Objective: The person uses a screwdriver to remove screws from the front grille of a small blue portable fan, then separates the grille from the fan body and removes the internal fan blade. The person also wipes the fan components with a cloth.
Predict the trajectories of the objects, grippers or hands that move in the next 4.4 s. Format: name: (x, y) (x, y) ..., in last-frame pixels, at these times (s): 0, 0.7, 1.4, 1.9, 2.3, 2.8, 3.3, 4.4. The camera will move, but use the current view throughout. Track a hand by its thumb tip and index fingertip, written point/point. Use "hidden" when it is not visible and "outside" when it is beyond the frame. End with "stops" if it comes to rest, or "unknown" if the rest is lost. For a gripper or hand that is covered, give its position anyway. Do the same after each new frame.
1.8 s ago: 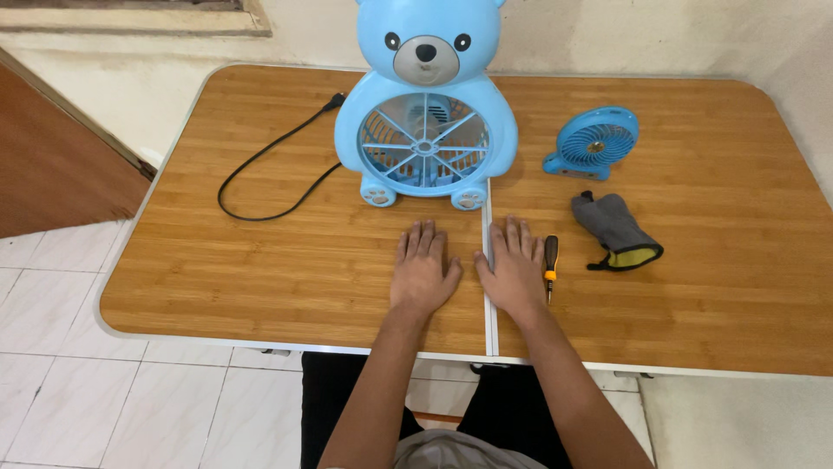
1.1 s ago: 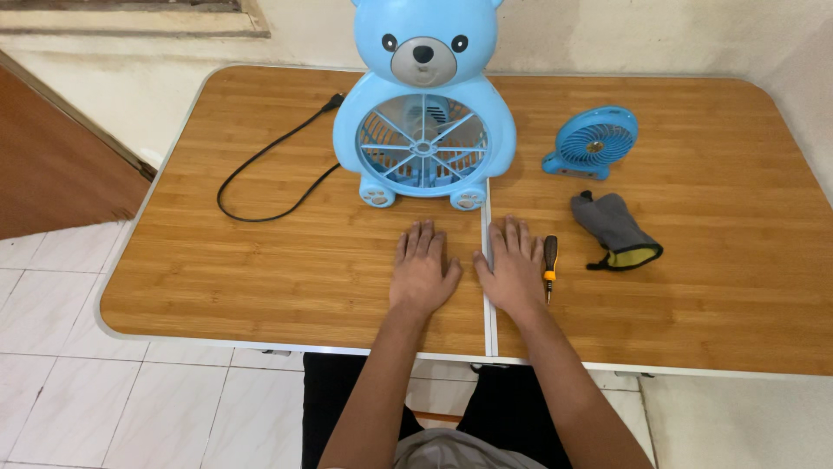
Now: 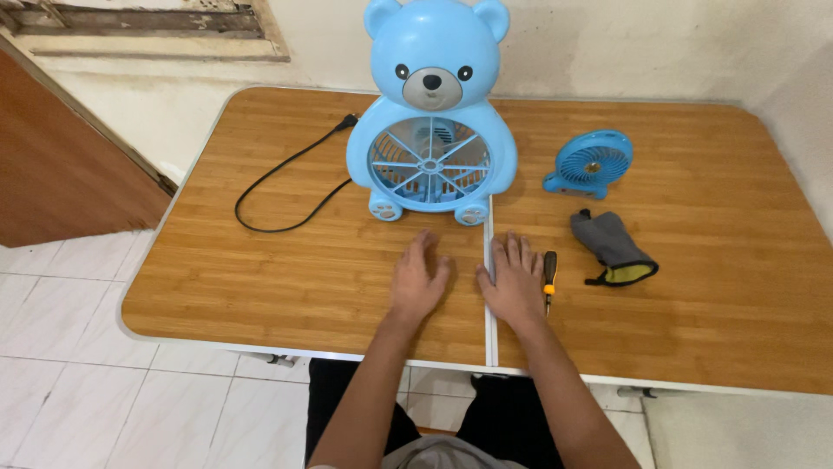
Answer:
large blue bear-shaped fan: (431, 132) (423, 129) (405, 105) (397, 90) stops
small blue portable fan: (591, 164) (591, 164) (591, 164) (591, 164) (591, 164) (591, 164) (591, 164) (515, 189)
left hand: (445, 259)/(426, 228) (400, 219)/(352, 184) (378, 191)/(357, 176) (371, 178)/(346, 157) (372, 179)/(337, 154) (407, 211)/(384, 186) (489, 245)/(473, 214) (492, 236)/(464, 207)
right hand: (480, 268)/(497, 239) (466, 196)/(517, 156) (446, 168)/(474, 136) (436, 153)/(471, 122) (434, 152)/(469, 123) (484, 176)/(508, 144) (568, 201)/(631, 178) (535, 218)/(538, 200)

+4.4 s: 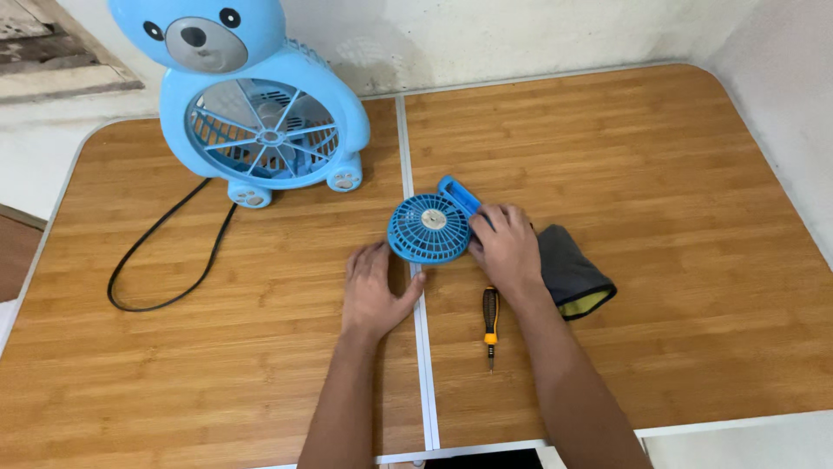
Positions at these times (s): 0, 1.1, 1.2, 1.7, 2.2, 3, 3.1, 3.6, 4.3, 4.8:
small blue portable fan: (435, 224) (381, 244) (381, 245) (387, 254) (401, 270) (401, 311) (398, 307) (394, 302) (386, 294) (384, 300)
black and orange screwdriver: (489, 324) (489, 324) (489, 324) (489, 324) (489, 324) (469, 257) (468, 236) (456, 207) (441, 211) (421, 217)
left hand: (422, 275)/(386, 239) (356, 249)/(343, 224) (354, 248)/(346, 222) (359, 245)/(346, 225) (365, 251)/(363, 232) (379, 270)/(387, 254) (378, 268)/(384, 252) (371, 267)/(385, 244) (392, 279)/(392, 245) (390, 281)/(392, 249)
right hand: (473, 241)/(472, 223) (424, 251)/(426, 226) (424, 255)/(426, 235) (425, 270)/(430, 238) (469, 230)/(463, 229) (465, 252)/(478, 232) (470, 230)/(471, 220) (453, 210)/(453, 201) (435, 218)/(435, 218) (415, 226)/(419, 225)

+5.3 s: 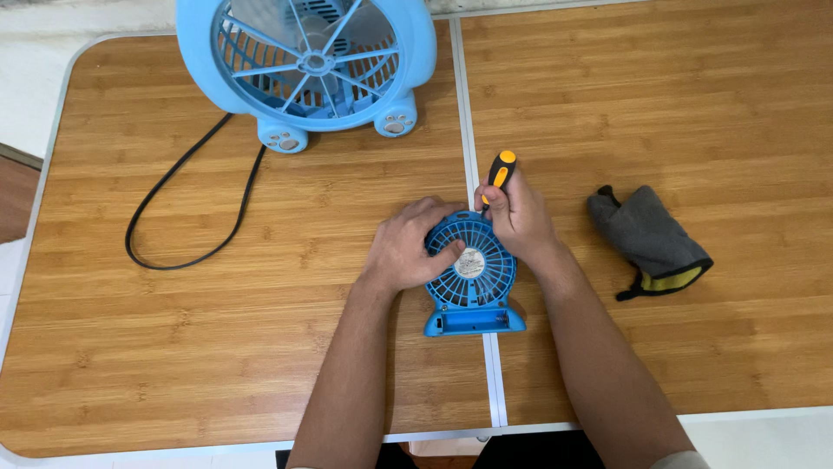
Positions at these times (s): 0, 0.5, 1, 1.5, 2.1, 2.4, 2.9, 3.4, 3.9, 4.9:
black and orange screwdriver: (497, 179) (498, 179) (496, 177) (484, 191) (490, 188) (492, 190) (496, 187) (496, 190) (485, 192) (492, 189)
right hand: (484, 188)/(486, 187) (489, 189)/(490, 186) (480, 200)/(500, 143) (475, 211)/(475, 165) (476, 201)/(476, 159) (476, 198)/(476, 164) (488, 185)/(487, 162) (491, 196)/(482, 150) (476, 202)/(479, 167) (482, 195)/(488, 165)

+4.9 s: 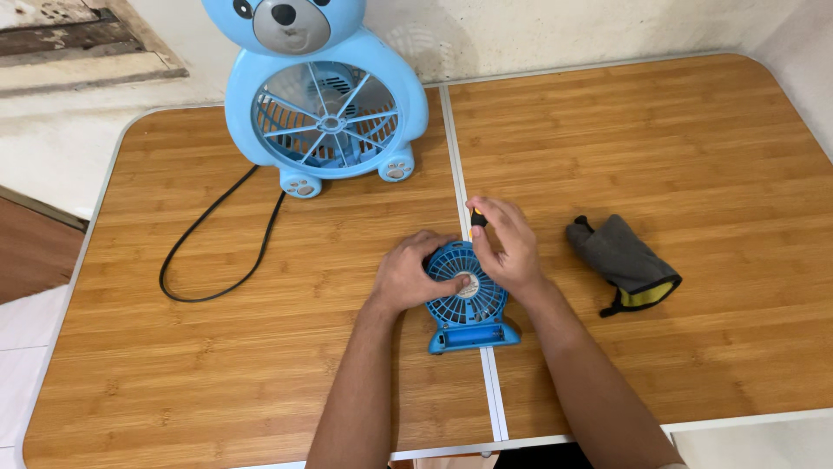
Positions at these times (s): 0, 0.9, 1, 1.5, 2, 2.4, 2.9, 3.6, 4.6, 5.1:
black and orange screwdriver: (478, 219) (480, 213) (481, 217) (485, 215) (486, 215) (485, 212) (488, 212) (489, 221) (500, 218) (501, 210)
right hand: (472, 228)/(475, 201) (473, 225)/(481, 191) (477, 223)/(479, 193) (480, 222)/(486, 188) (483, 225)/(487, 189) (483, 221)/(490, 185) (483, 221)/(494, 185) (480, 233)/(483, 199) (490, 224)/(498, 183) (492, 224)/(519, 169)

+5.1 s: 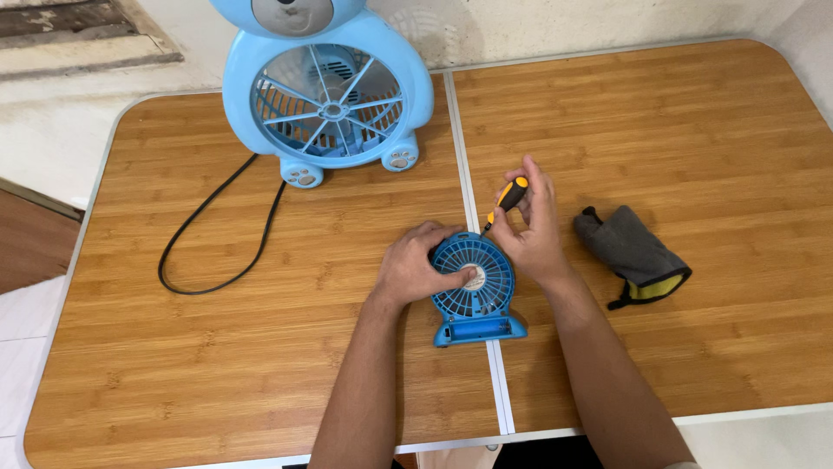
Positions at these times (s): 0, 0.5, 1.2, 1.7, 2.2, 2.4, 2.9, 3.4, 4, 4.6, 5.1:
black and orange screwdriver: (506, 201) (504, 204) (538, 199) hidden hidden hidden hidden hidden (519, 227) (518, 222) (523, 205)
left hand: (474, 279)/(458, 234) (474, 278)/(458, 234) (473, 279)/(455, 234) (474, 280)/(457, 237) (472, 280)/(458, 238) (474, 279)/(458, 237) (473, 279)/(459, 236) (474, 279)/(458, 237) (472, 278)/(457, 234) (457, 261)/(456, 229) (456, 260)/(453, 229)
right hand: (497, 215)/(526, 158) (489, 211)/(513, 160) (519, 201)/(529, 164) (485, 243)/(478, 231) (483, 242)/(477, 235) (485, 242)/(475, 234) (486, 243)/(476, 237) (484, 242)/(479, 231) (498, 225)/(498, 219) (498, 223)/(498, 212) (516, 203)/(527, 163)

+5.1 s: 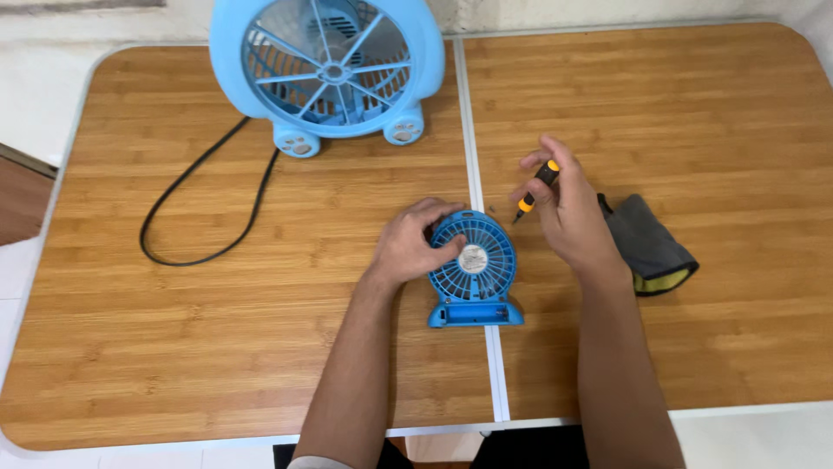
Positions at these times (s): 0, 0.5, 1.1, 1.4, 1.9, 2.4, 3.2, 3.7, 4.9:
black and orange screwdriver: (538, 188) (499, 179) (500, 186) (495, 193) (484, 196) (488, 199) (481, 199) (469, 199) (471, 199)
left hand: (462, 243)/(460, 210) (465, 248)/(464, 215) (466, 250)/(462, 216) (469, 251)/(462, 217) (469, 250)/(460, 211) (470, 250)/(459, 225) (470, 252)/(455, 200) stops
right hand: (530, 186)/(545, 143) (491, 185)/(527, 130) (480, 191)/(500, 169) (474, 197)/(488, 173) (466, 201)/(475, 176) (468, 204)/(476, 176) (456, 211)/(486, 154) (451, 208)/(460, 161) (466, 201)/(463, 161)

